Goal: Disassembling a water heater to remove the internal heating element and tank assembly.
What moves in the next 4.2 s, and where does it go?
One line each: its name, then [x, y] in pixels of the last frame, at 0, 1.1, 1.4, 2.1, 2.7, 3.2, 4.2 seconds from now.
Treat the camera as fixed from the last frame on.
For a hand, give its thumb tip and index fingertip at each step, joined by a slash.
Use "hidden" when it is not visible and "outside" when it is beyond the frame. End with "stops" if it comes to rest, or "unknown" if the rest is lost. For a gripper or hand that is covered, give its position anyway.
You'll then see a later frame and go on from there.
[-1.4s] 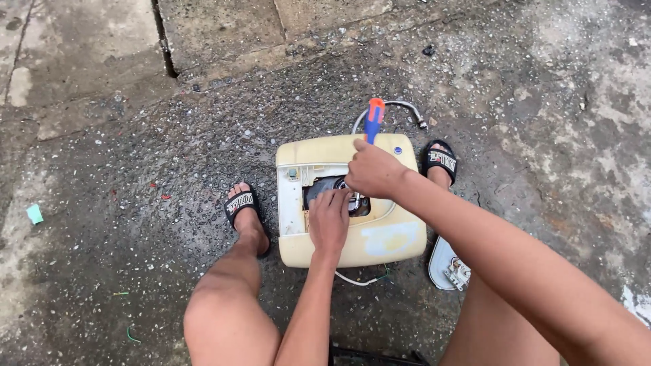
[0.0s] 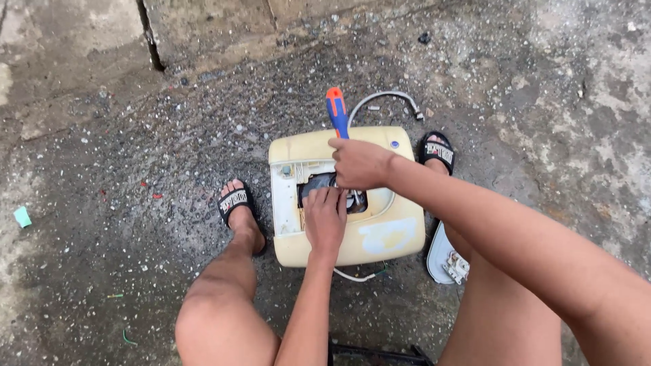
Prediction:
screwdriver with blue and orange handle: [341, 124] [377, 127] [346, 125] [355, 125] [356, 127] [360, 124] [387, 135]
right hand: [347, 173]/[354, 176] [346, 181]/[357, 175] [347, 180]/[356, 175] [336, 185]/[361, 177] [348, 186]/[364, 174] [358, 176]/[368, 176] [340, 175]/[358, 181]

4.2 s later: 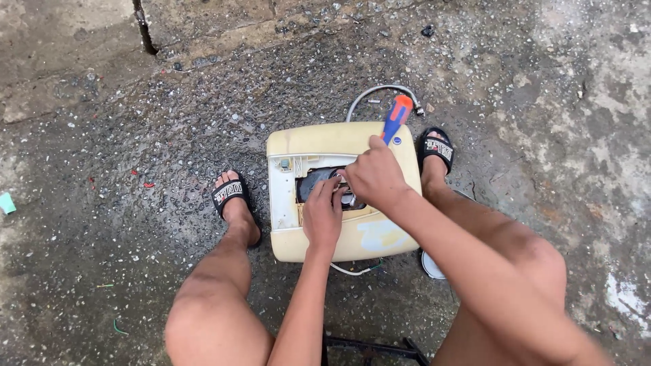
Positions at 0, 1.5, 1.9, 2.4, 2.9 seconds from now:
screwdriver with blue and orange handle: [390, 132] [466, 350] [473, 358] outside [486, 308]
right hand: [341, 172]/[359, 178] [466, 316]/[474, 322] [470, 327]/[473, 327] [458, 334]/[456, 332] [452, 276]/[468, 259]

